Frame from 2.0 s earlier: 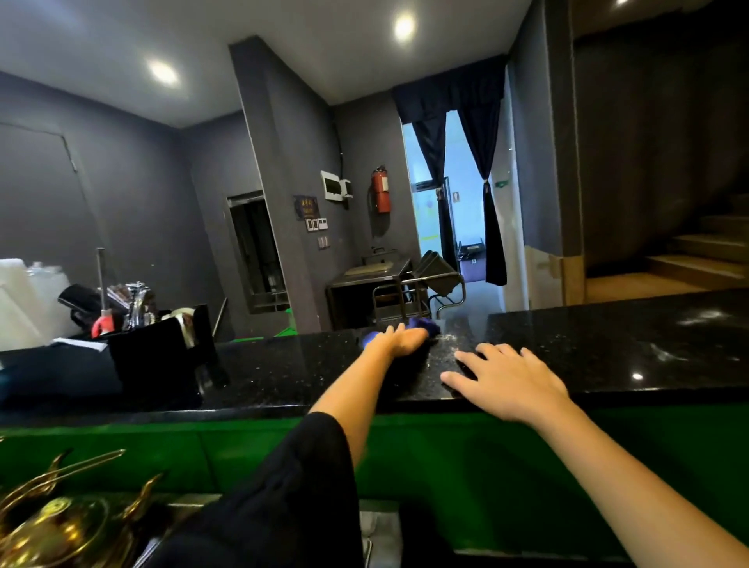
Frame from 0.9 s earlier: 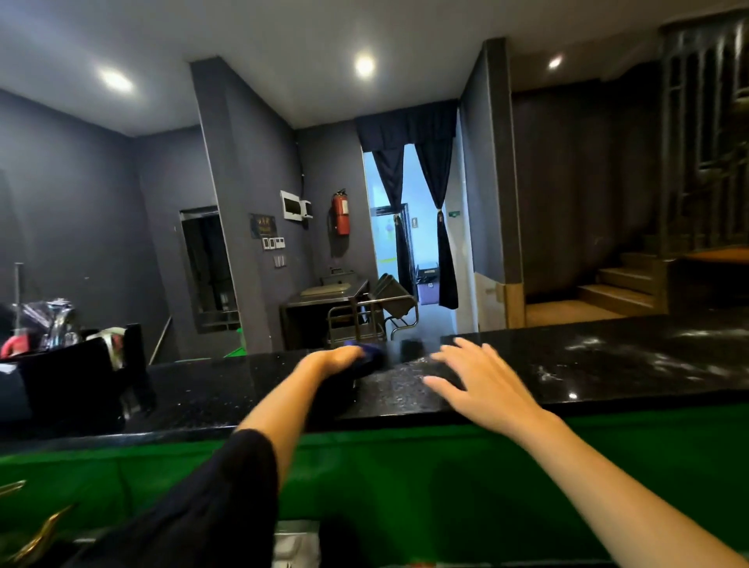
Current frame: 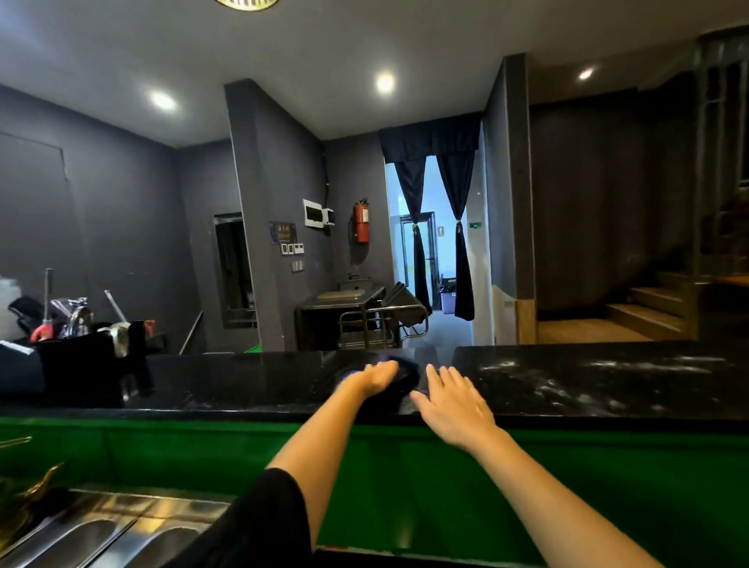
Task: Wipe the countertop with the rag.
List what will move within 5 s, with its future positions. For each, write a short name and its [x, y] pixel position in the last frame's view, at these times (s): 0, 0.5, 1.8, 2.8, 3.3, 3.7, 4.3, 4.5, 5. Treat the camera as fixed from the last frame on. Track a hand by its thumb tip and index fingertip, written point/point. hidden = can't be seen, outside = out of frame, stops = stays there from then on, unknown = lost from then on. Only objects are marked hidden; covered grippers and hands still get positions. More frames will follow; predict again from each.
blue rag: [382, 374] [303, 391] [441, 364] [454, 358] [429, 379] [585, 388] [511, 383] [599, 376] [445, 368]
left hand: [388, 376]/[382, 377] [323, 394]/[317, 392] [460, 369]/[443, 365] [460, 364]/[449, 372] [460, 380]/[440, 374] [617, 396]/[598, 390] [556, 382]/[516, 369] [650, 382]/[603, 370] [471, 364]/[439, 358]
right hand: [412, 389]/[430, 360] [474, 389]/[486, 369] [476, 393]/[485, 373] [478, 389]/[493, 362] [644, 397]/[666, 385] [655, 400]/[664, 384] [657, 403]/[649, 399] [676, 387]/[666, 388] [694, 378]/[673, 373]

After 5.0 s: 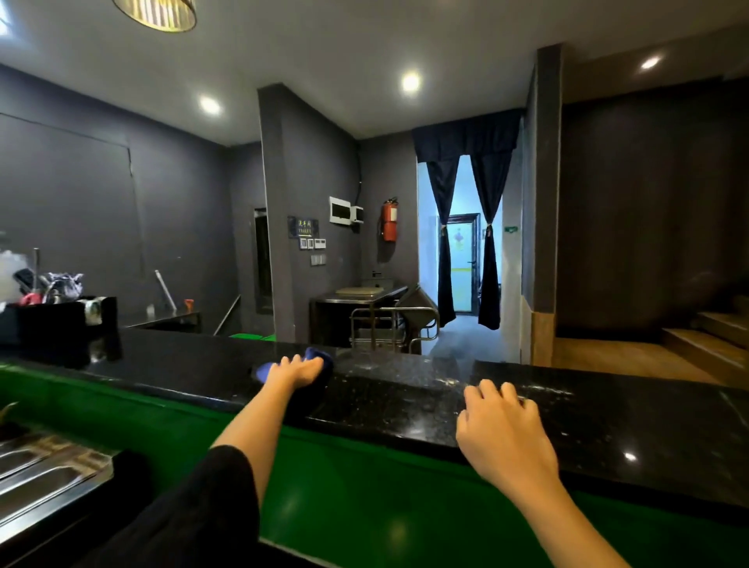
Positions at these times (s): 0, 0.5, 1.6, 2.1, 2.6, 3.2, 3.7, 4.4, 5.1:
blue rag: [295, 365] [436, 372] [459, 375] [465, 403] [487, 405] [573, 383] [497, 370] outside [726, 450]
left hand: [315, 364]/[300, 356] [443, 382]/[438, 377] [459, 387]/[448, 388] [509, 415]/[485, 400] [528, 410]/[501, 391] [619, 390]/[588, 373] [512, 386]/[485, 383] outside/[730, 396] outside
right hand: [465, 404]/[465, 397] [465, 407]/[467, 400] [509, 413]/[498, 404] [717, 470]/[739, 481] outside outside outside outside outside

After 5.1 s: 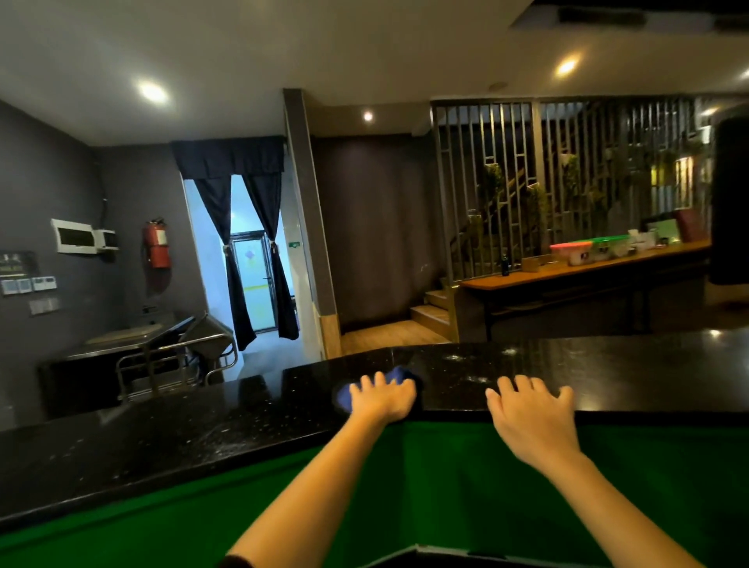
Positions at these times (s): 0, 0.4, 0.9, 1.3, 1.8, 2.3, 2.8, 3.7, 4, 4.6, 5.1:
blue rag: [377, 388] [460, 374] [422, 373] [492, 371] [439, 348] [512, 354] [433, 341] [530, 360] [641, 369] [516, 373] [563, 342]
left hand: [404, 385]/[392, 382] [476, 380]/[475, 383] [454, 371]/[429, 362] [517, 378]/[502, 367] [465, 347]/[437, 340] [523, 360]/[506, 361] [449, 346]/[427, 342] [559, 361]/[526, 350] [675, 374]/[635, 358] [540, 374]/[516, 365] [579, 351]/[549, 345]
right hand: [495, 387]/[503, 396] [494, 392]/[506, 399] [605, 388]/[606, 392] [613, 380]/[628, 382] [606, 381]/[610, 372] [628, 383]/[620, 375] [629, 381]/[621, 366] outside outside outside outside

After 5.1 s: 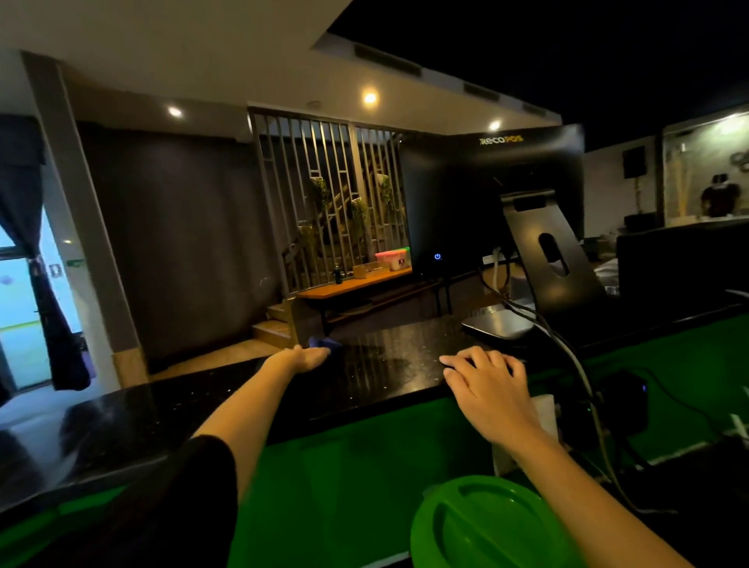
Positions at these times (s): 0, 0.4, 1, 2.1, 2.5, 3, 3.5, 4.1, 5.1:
blue rag: [316, 348] [443, 333] [391, 353] [371, 361] [365, 368] [295, 380] [321, 376] [394, 338] [277, 353]
left hand: [326, 354]/[308, 352] [450, 341]/[442, 336] [406, 357]/[397, 346] [273, 393]/[270, 371] [263, 412]/[283, 389] [257, 411]/[272, 394] [257, 404]/[270, 385] [261, 406]/[274, 385] [258, 411]/[274, 386]
right hand: [450, 365]/[438, 356] [453, 368]/[451, 342] [441, 374]/[467, 332] [372, 328]/[366, 321] [349, 378]/[380, 348] [287, 387]/[308, 365] [307, 383]/[338, 364] [377, 344]/[406, 327] [271, 356]/[290, 346]

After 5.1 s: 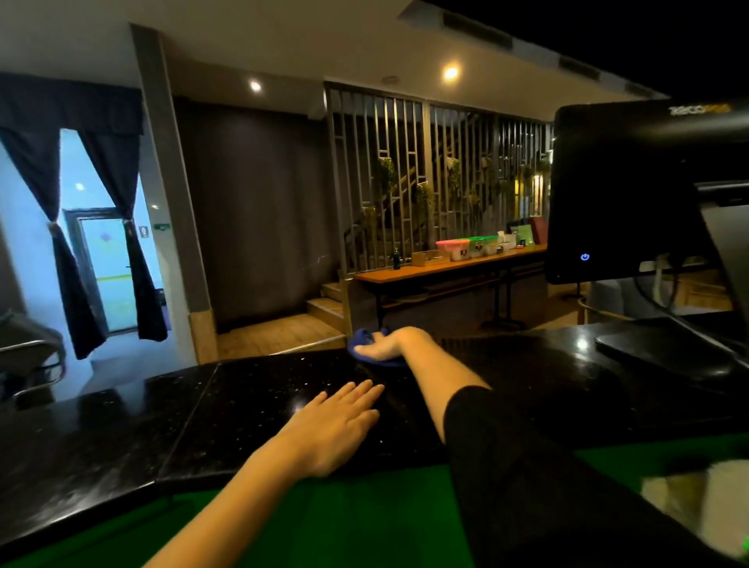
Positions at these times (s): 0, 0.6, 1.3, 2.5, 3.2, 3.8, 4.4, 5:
blue rag: [370, 345] [503, 379] [389, 395] [369, 345] [238, 360] [225, 394] [177, 426] [223, 389]
left hand: [368, 418]/[381, 390] [206, 456]/[230, 415] [205, 436]/[225, 409] [150, 451]/[169, 410] [149, 447]/[167, 411] [99, 443]/[114, 428] outside outside
right hand: [365, 350]/[382, 339] [500, 382]/[508, 367] [374, 404]/[404, 383] [349, 350]/[381, 336] [221, 368]/[248, 347] [202, 411]/[236, 382] [144, 445]/[199, 421] [191, 400]/[246, 372]

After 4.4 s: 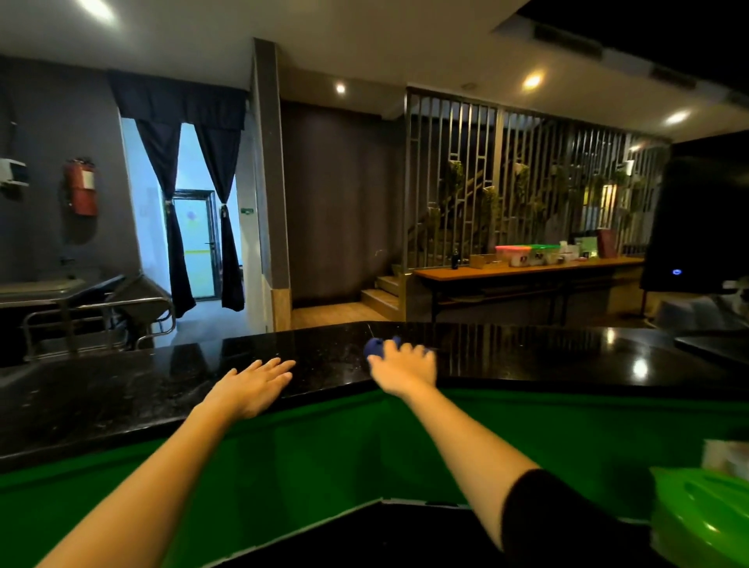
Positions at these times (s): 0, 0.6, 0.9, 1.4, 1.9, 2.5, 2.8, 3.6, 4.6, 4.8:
blue rag: [385, 350] [393, 336] [297, 346] [361, 321] [260, 346] [309, 358] [110, 392] [161, 387] [71, 374] [117, 370]
left hand: [286, 375]/[293, 356] [285, 374]/[294, 356] [283, 376]/[287, 355] [284, 374]/[292, 355] [284, 372]/[289, 356] [79, 411]/[90, 390] [60, 417]/[81, 405] [61, 410]/[81, 391] outside/[22, 395] outside/[20, 396]
right hand: [373, 357]/[392, 351] [379, 339]/[403, 328] [286, 354]/[305, 337] [352, 321]/[368, 313] [253, 352]/[263, 335] [295, 365]/[325, 347] [81, 407]/[132, 385] [137, 408]/[164, 419] [32, 392]/[94, 362] [94, 383]/[131, 362]

